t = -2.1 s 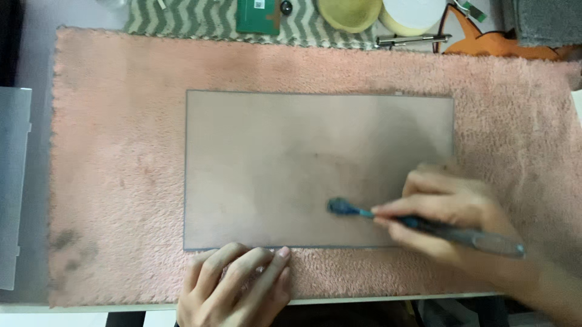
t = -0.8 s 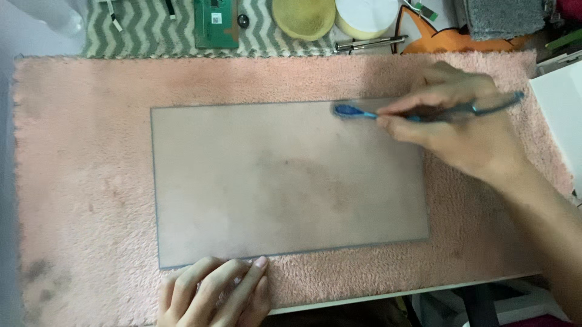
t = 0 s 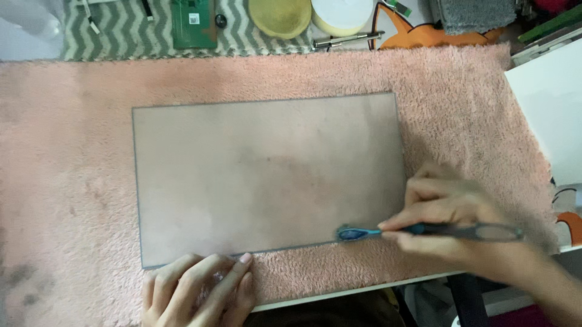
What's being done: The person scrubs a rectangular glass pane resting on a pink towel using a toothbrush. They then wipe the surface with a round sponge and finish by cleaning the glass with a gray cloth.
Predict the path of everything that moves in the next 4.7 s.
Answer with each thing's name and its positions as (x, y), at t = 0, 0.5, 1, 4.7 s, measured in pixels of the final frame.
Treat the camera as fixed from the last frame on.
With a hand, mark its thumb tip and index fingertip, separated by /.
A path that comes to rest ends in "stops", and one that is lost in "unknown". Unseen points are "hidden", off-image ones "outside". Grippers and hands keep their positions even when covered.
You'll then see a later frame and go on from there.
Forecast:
blue and gray toothbrush: (429, 230) (422, 112) (447, 141) (439, 111)
round yellow sponge: (280, 13) (280, 13) (280, 13) outside
right hand: (390, 232)/(376, 228) (384, 126)/(381, 112) (403, 149)/(400, 133) (292, 47)/(281, 21)

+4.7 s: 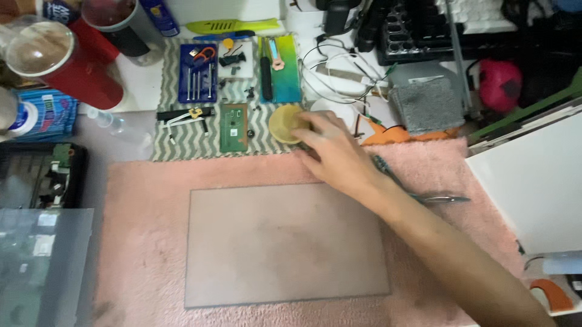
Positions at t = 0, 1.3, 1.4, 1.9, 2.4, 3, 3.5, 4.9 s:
round yellow sponge: (288, 124) (278, 183) (281, 190) (266, 220) (287, 210) (210, 203) (210, 185) (215, 193)
right hand: (300, 151)/(293, 135) (302, 173)/(289, 174) (302, 178)/(288, 180) (283, 205)/(276, 206) (297, 192)/(296, 192) (195, 214)/(188, 204) (205, 220)/(184, 207) (232, 223)/(199, 217)

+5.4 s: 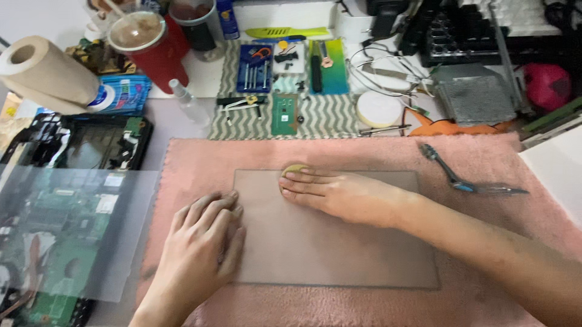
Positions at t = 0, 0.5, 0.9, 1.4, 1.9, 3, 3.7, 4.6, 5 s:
round yellow sponge: (295, 176) (335, 178) (357, 178) (407, 184) (344, 180) (264, 205) (354, 212) hidden hidden
left hand: (244, 231)/(241, 215) (243, 230)/(242, 215) (240, 230)/(238, 216) (242, 233)/(234, 226) (241, 241)/(235, 201) (227, 269)/(239, 186) (227, 271)/(241, 183) (224, 283)/(235, 182) (225, 275)/(238, 179)
right hand: (313, 206)/(284, 195) (355, 200)/(326, 194) (397, 197)/(348, 195) (462, 204)/(401, 200) (403, 180)/(337, 185) (284, 231)/(256, 226) (379, 237)/(350, 228) (264, 246)/(237, 247) (267, 250)/(242, 246)

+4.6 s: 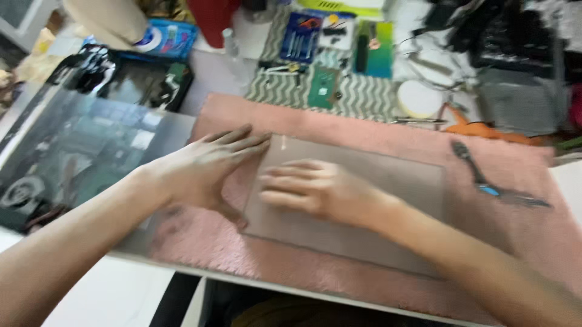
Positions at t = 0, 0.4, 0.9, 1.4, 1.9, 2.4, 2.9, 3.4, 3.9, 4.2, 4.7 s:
round yellow sponge: hidden hidden (419, 219) (442, 224) (305, 209) (258, 209) (356, 231) (330, 214) (304, 198) (459, 242) (507, 231)
left hand: (240, 232)/(266, 141) (240, 228)/(268, 139) (242, 229)/(267, 139) (242, 230)/(268, 139) (250, 202)/(268, 149) (255, 190)/(268, 153) (255, 197)/(273, 148) (253, 198)/(268, 147) (253, 192)/(268, 146) (249, 195)/(267, 144) (252, 183)/(249, 160)
right hand: (290, 201)/(264, 197) (290, 207)/(266, 199) (436, 247)/(405, 234) (459, 239)/(430, 220) (303, 234)/(287, 220) (260, 238)/(251, 231) (378, 259)/(345, 253) (489, 268)/(445, 252) (313, 230)/(289, 224) (501, 271)/(457, 257) (521, 219)/(506, 199)

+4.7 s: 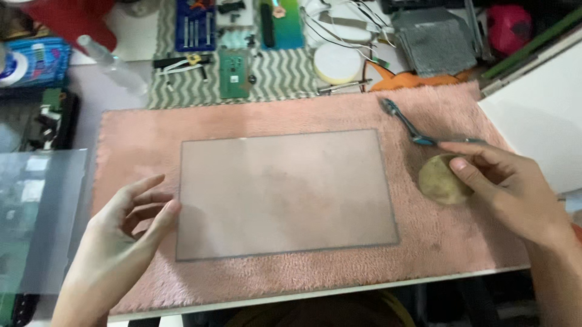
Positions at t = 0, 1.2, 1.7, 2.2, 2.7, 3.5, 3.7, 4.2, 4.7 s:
round yellow sponge: (445, 180) (240, 203) (177, 235) (214, 238) (306, 216) (280, 220) (356, 223) (354, 180) hidden
rectangular glass pane: (285, 193) (285, 193) (285, 193) (285, 193) (337, 186) (252, 196) stops
left hand: (171, 208)/(165, 181) (181, 256)/(177, 256) (170, 269)/(175, 224) (175, 273)/(177, 213) (186, 261)/(194, 215) (172, 232)/(171, 202) (172, 234)/(167, 201) (185, 238)/(158, 192) (185, 241)/(136, 186)
right hand: (454, 165)/(439, 147) (242, 224)/(243, 216) (192, 267)/(168, 263) (236, 271)/(209, 264) (328, 253)/(295, 245) (306, 262)/(272, 252) (388, 262)/(349, 249) (360, 183)/(343, 146) (159, 231)/(146, 228)

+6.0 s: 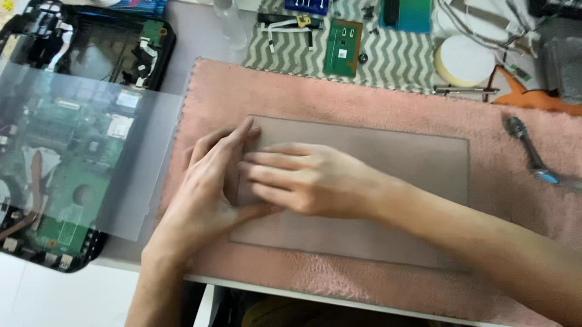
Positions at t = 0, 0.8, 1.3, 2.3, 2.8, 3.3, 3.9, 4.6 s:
round yellow sponge: hidden hidden hidden (510, 160) (439, 84) (424, 66) stops
rectangular glass pane: (355, 191) (355, 191) (355, 191) (355, 191) (355, 191) (355, 191) (355, 191) (381, 199)
left hand: (277, 208)/(254, 124) (277, 213)/(247, 122) (282, 190)/(251, 106) (282, 189)/(250, 100) (270, 191)/(247, 134) (272, 195)/(262, 147) (250, 169)/(241, 136) (276, 169)/(269, 131)
right hand: (262, 188)/(258, 186) (531, 209)/(472, 189) (265, 165)/(259, 160) (550, 171)/(500, 151) (449, 87)/(429, 45) (458, 84)/(440, 52) (506, 220)/(478, 186) (542, 205)/(510, 179)

